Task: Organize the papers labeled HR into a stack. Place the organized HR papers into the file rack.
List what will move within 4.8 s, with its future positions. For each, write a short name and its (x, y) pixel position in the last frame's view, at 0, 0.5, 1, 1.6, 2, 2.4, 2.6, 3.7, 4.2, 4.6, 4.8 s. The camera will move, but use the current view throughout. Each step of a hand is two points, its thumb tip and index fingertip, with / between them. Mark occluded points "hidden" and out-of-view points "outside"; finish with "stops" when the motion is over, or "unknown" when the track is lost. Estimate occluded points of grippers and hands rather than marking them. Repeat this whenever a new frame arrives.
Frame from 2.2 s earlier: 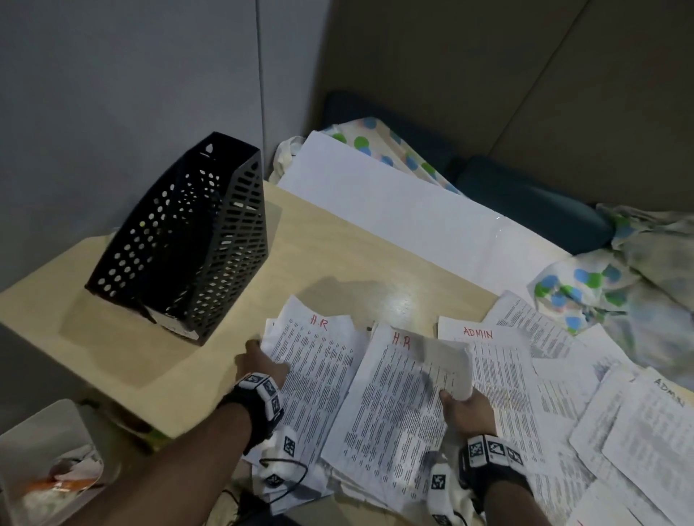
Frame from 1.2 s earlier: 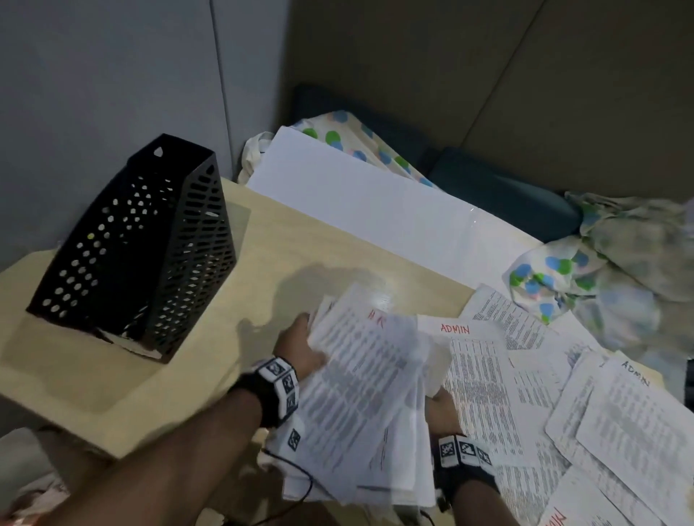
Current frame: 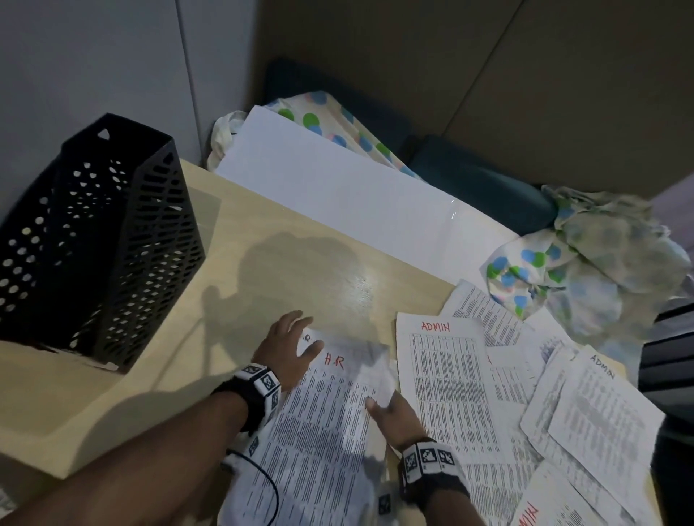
stack of HR papers: (314, 434) (315, 432) (312, 435) (315, 412) (358, 311) (336, 314) (334, 316) (258, 298) outside outside outside
left hand: (318, 338)/(310, 316) (316, 363)/(317, 331) (295, 357)/(285, 332) (305, 349)/(292, 346) (310, 314)/(302, 303) (298, 293)/(304, 272) (309, 281)/(317, 274) (186, 260)/(192, 265) outside outside outside
right hand: (365, 397)/(368, 382) (354, 396)/(387, 335) (355, 376)/(377, 350) (372, 345)/(378, 342) (406, 295)/(447, 286) (381, 302)/(417, 267) (368, 292)/(387, 267) (317, 259)/(327, 246) (163, 198)/(156, 197) (122, 196)/(131, 152) (123, 197)/(130, 159)

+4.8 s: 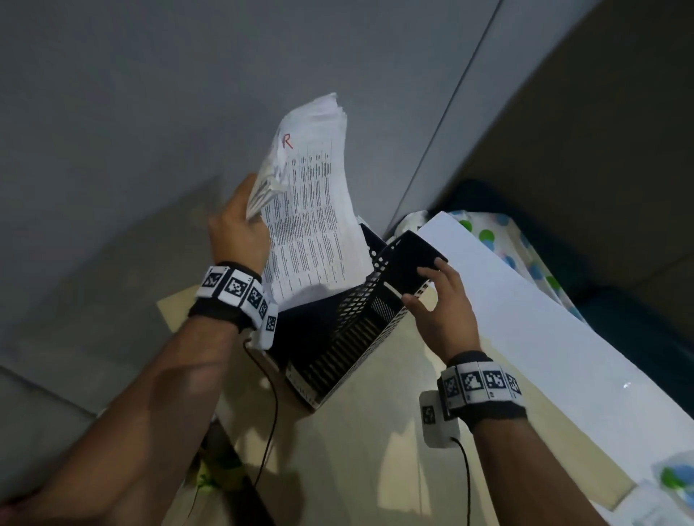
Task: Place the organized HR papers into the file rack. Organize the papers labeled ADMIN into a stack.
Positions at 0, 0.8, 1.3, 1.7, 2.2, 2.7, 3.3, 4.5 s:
stack of HR papers: (309, 206) (316, 214) (335, 262) (321, 240) (320, 288) (344, 276) (345, 313) hidden
left hand: (251, 209)/(255, 174) (264, 219)/(266, 189) (305, 261)/(307, 242) (289, 241)/(283, 235) (300, 271)/(297, 256) (330, 311)/(326, 278) (418, 326)/(459, 326) outside/(494, 485)
right hand: (406, 294)/(418, 268) (406, 294)/(432, 258) (404, 293)/(431, 258) (406, 294)/(432, 259) (406, 293)/(433, 257) (407, 295)/(432, 260) (496, 451)/(501, 430) outside

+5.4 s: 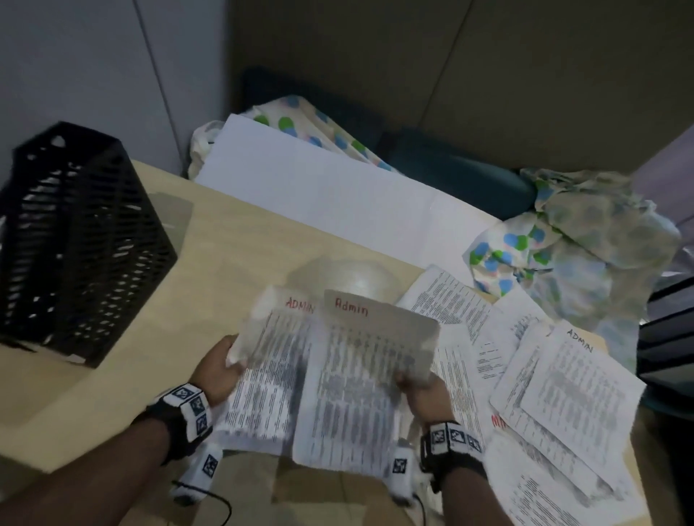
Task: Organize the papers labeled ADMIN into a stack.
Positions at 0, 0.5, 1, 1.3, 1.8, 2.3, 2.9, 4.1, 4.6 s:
stack of ADMIN papers: (269, 374) (310, 393) (301, 396) (289, 397) (342, 388) (342, 402) (339, 413) (297, 426) (294, 438)
sheet labeled Admin in red: (363, 385) (311, 394) (295, 394) (283, 392) (329, 378) (328, 393) hidden hidden hidden
sheet labeled ADMIN in red: (458, 374) (431, 379) (392, 405) (406, 372) hidden hidden hidden hidden hidden
sheet labeled ADMIN in red: (537, 488) (537, 488) (537, 488) (537, 488) outside (484, 471) (342, 396) (297, 426) (294, 438)
left hand: (248, 359)/(245, 339) (272, 375)/(264, 342) (273, 372)/(261, 342) (261, 366)/(245, 346) (298, 355)/(304, 333) (301, 368)/(300, 340) (304, 348)/(312, 350) (288, 357)/(291, 340) (285, 359)/(284, 341)
right hand: (396, 376)/(405, 386) (409, 388)/(430, 370) (409, 412)/(450, 390) (448, 360)/(449, 368) (520, 499)/(516, 470) (508, 422)/(514, 425) (375, 387)/(380, 378) (354, 349)/(363, 329) (358, 348)/(358, 351)

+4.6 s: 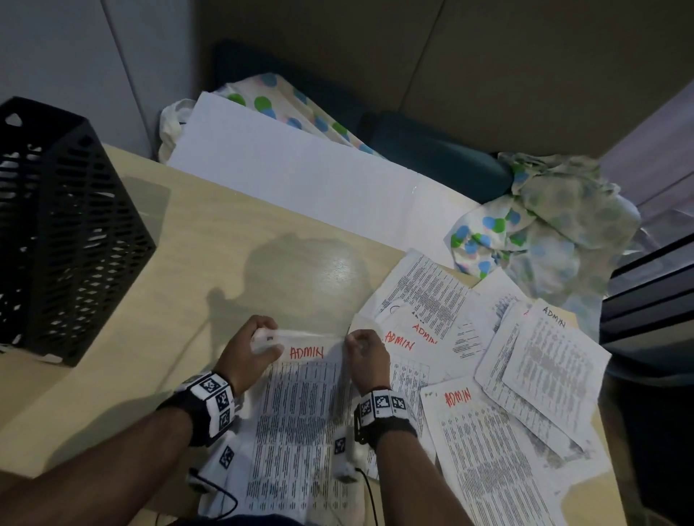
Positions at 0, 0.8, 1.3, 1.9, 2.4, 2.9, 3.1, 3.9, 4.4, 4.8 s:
stack of ADMIN papers: (295, 425) (277, 412) (272, 409) (274, 413) (250, 395) (239, 383) (265, 389) (262, 401) (264, 418) (268, 421)
sheet labeled ADMIN in red: (295, 425) (278, 413) (273, 409) (274, 413) (249, 395) (235, 382) hidden hidden hidden hidden
sheets labeled ADMIN in red: (483, 456) (467, 454) (404, 435) (371, 405) (366, 319) (324, 324) (286, 362) (263, 401) (265, 419) (269, 421)
sheets labeled ADMIN in red: (425, 334) (425, 334) (425, 334) (425, 334) (425, 334) (425, 334) (425, 334) (425, 334) (425, 334) (379, 383)
left hand: (278, 347)/(277, 330) (252, 351)/(252, 339) (247, 350)/(247, 334) (248, 354)/(249, 337) (223, 336)/(221, 318) (224, 331)/(226, 324) (234, 330)/(234, 335) (244, 336)/(250, 304) (244, 349)/(252, 324) (244, 366)/(240, 341)
right hand: (350, 333)/(351, 336) (409, 405)/(421, 391) (424, 408)/(453, 397) (399, 379)/(411, 386) (411, 303)/(410, 292) (360, 287)/(365, 286) (327, 331)/(332, 330) (307, 330)/(318, 300) (311, 330)/(319, 317) (395, 391)/(447, 398)

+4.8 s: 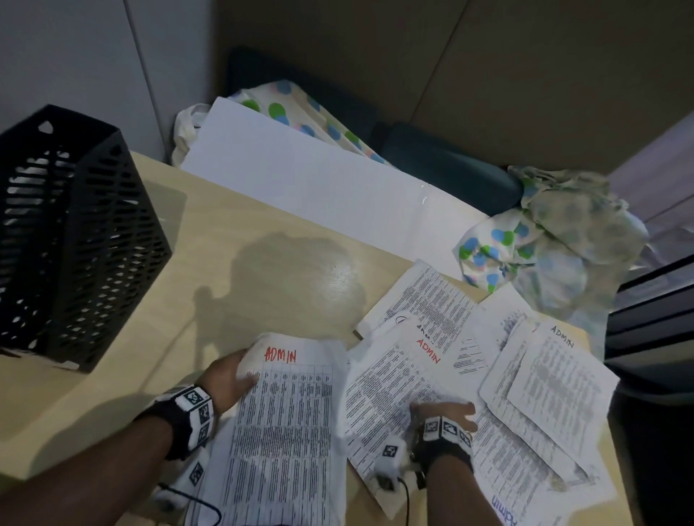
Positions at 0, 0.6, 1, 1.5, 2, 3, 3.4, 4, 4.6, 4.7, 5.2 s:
stack of ADMIN papers: (282, 434) (278, 425) (275, 421) (263, 411) (282, 417) (287, 427) (278, 419) (252, 430) (252, 444) (251, 439) (262, 430)
sheets labeled ADMIN in red: (282, 434) (278, 425) (275, 421) (263, 411) hidden hidden hidden hidden hidden hidden hidden
sheets labeled ADMIN in red: (390, 396) (390, 393) (404, 364) (373, 353) (273, 408) (285, 423) (279, 418) (249, 438) hidden hidden hidden
sheets labeled ADMIN in red: (428, 306) (428, 306) (428, 306) (428, 306) (428, 306) (428, 306) (405, 324) (344, 376) (309, 385) (313, 392) (332, 398)
left hand: (259, 377)/(254, 350) (250, 367)/(249, 341) (243, 365)/(245, 341) (247, 340)/(249, 333) (263, 357)/(252, 328) (261, 351)/(274, 335) (237, 349)/(250, 330) (269, 334)/(269, 330) (265, 347)/(267, 335) (263, 338)/(270, 337) (262, 329)/(278, 330)
right hand: (408, 405)/(460, 415) (418, 390)/(426, 393) (449, 352)/(454, 353) (418, 320)/(422, 316) (322, 351)/(345, 334) (366, 337)/(371, 323) (388, 387)/(397, 365) (306, 336)/(336, 298) (363, 341)/(368, 342) (370, 351)/(370, 360) (384, 353)/(379, 349)

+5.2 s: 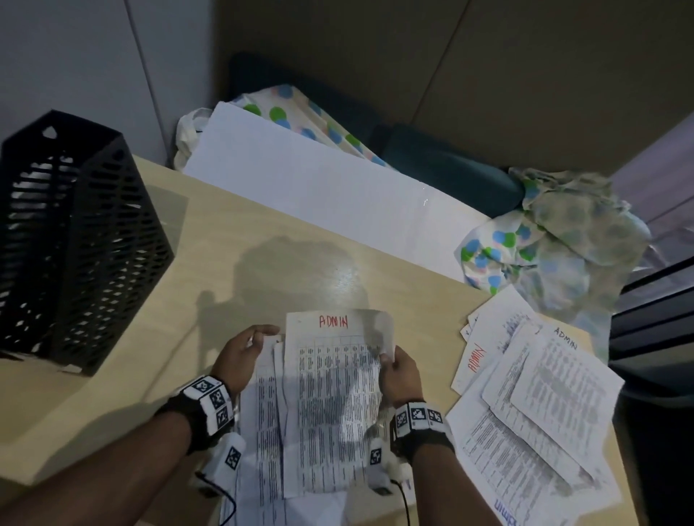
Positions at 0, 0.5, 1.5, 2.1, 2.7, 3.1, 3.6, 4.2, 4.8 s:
stack of ADMIN papers: (264, 434) (316, 430) (384, 461) (398, 467) (381, 413) (373, 409) (375, 422) stops
sheets labeled ADMIN in red: (334, 401) (324, 417) (396, 463) (418, 469) (401, 416) (393, 410) (392, 422) stops
papers with black ADMIN heading: (566, 396) (566, 396) (566, 396) (574, 390) (527, 415) (501, 422) (485, 421) (477, 409) (493, 397)
left hand: (264, 332)/(279, 333) (309, 357)/(303, 323) (374, 372)/(385, 355) (381, 396)/(368, 364) (365, 343)/(360, 321) (363, 339)/(353, 320) (361, 348)/(348, 330) (361, 350)/(349, 331) (345, 353)/(344, 336)
right hand: (386, 355)/(381, 352) (375, 381)/(368, 381) (426, 388)/(424, 370) (530, 408)/(544, 399) (537, 438)/(587, 444) (542, 442)/(550, 402) (538, 429)/(533, 411) (502, 405)/(521, 377) (549, 367)/(539, 367)

